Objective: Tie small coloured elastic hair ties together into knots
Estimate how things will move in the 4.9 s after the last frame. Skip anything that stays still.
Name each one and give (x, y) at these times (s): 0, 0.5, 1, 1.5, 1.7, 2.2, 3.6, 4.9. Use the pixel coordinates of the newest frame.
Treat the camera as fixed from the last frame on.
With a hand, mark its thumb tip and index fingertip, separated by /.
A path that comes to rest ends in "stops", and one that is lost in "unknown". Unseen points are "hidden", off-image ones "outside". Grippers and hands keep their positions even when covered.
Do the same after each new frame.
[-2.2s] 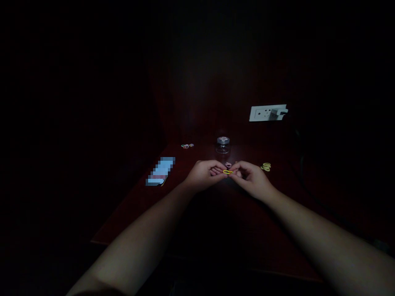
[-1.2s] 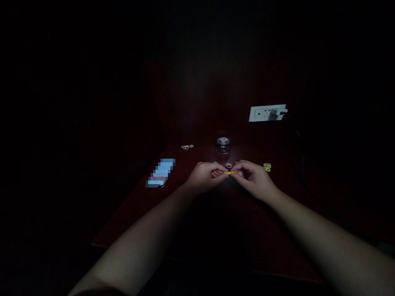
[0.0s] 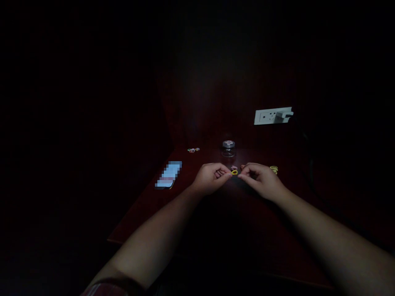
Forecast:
yellow elastic hair tie: (235, 173) (235, 174) (236, 175) (235, 177) (235, 177) (235, 179) (235, 178) (237, 187)
left hand: (231, 174)/(230, 173) (233, 177)/(232, 174) (234, 179)/(235, 175) (234, 180)/(233, 179) (235, 181)/(233, 180) (233, 180)/(231, 179) (229, 176)/(231, 178) (232, 189)/(231, 192)
right hand: (240, 175)/(242, 178) (238, 176)/(237, 177) (238, 177)/(237, 178) (239, 178)/(235, 178) (239, 178)/(236, 179) (238, 181)/(241, 183) (240, 180)/(245, 184) (240, 195)/(246, 192)

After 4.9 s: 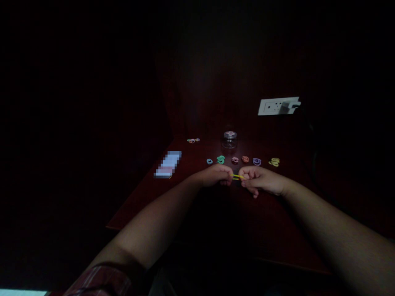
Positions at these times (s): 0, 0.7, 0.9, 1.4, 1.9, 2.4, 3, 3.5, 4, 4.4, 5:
left hand: (231, 179)/(230, 183) (232, 177)/(233, 181) (234, 176)/(235, 181) (236, 175)/(238, 178) (237, 177)/(238, 179) (238, 180)/(234, 175) (238, 178)/(234, 172) (237, 179)/(235, 176) stops
right hand: (240, 186)/(245, 183) (237, 180)/(241, 181) (237, 177)/(240, 179) (237, 175)/(240, 176) (237, 175)/(239, 175) (237, 177)/(241, 177) stops

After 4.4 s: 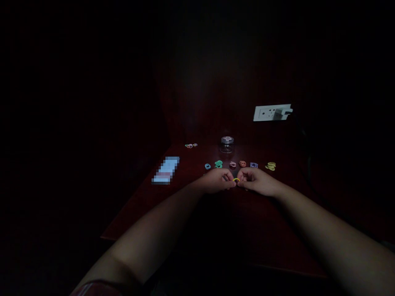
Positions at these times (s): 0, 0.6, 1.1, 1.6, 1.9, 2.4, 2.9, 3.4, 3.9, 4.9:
yellow elastic hair tie: (236, 180) (236, 180) (235, 174) (234, 173) (234, 172) (236, 170) (237, 171) (238, 171) (235, 170) (233, 164)
left hand: (236, 185)/(233, 183) (236, 185)/(233, 183) (233, 175)/(231, 174) (237, 175)/(232, 177) (238, 173)/(232, 175) (237, 175)/(234, 170) (237, 174)/(235, 169) (235, 170)/(237, 168) (238, 173)/(238, 168) (230, 166)/(230, 166)
right hand: (236, 185)/(240, 183) (236, 185)/(240, 184) (236, 176)/(241, 179) (236, 177)/(233, 170) (234, 176)/(232, 170) (236, 172)/(235, 173) (237, 172)/(238, 174) (235, 175)/(237, 173) (237, 173)/(236, 174) (239, 172)/(241, 174)

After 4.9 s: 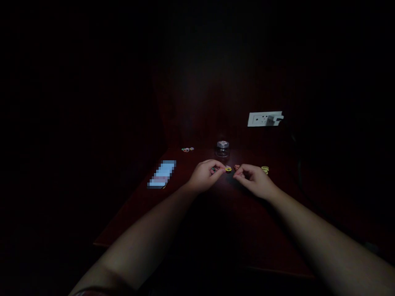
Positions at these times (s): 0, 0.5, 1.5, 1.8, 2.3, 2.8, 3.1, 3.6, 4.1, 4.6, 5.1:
yellow elastic hair tie: (228, 169) (230, 172) (231, 173) (231, 174) (232, 175) (230, 176) (231, 176) (232, 176) stops
left hand: (225, 170)/(226, 170) (228, 174)/(228, 171) (229, 176)/(229, 172) (227, 175)/(229, 171) (229, 177)/(230, 175) (229, 177)/(227, 176) (231, 180)/(228, 179) (232, 180)/(231, 178) (230, 177)/(227, 176) (227, 174)/(225, 174) (231, 178)/(231, 175)

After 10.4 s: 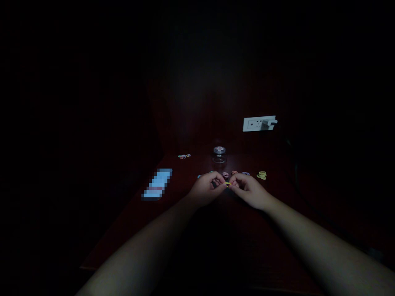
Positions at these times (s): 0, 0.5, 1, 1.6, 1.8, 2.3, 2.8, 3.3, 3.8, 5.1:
yellow elastic hair tie: (228, 184) (228, 184) (228, 185) (228, 185) (228, 185) (228, 186) (228, 185) (228, 184) (228, 183) (228, 203)
left hand: (227, 185)/(225, 185) (228, 187)/(225, 186) (228, 187)/(225, 186) (227, 186)/(224, 186) (226, 186)/(224, 186) (227, 187)/(224, 186) (227, 188)/(225, 187) (227, 186)/(224, 186) (226, 186)/(225, 185) (225, 205)/(223, 204)
right hand: (227, 187)/(231, 189) (226, 188)/(230, 190) (227, 187)/(229, 190) (229, 186)/(235, 190) (229, 186)/(235, 190) (227, 188)/(232, 191) (229, 185)/(231, 189) (229, 184)/(232, 189) (230, 184)/(232, 189) (228, 205)/(231, 206)

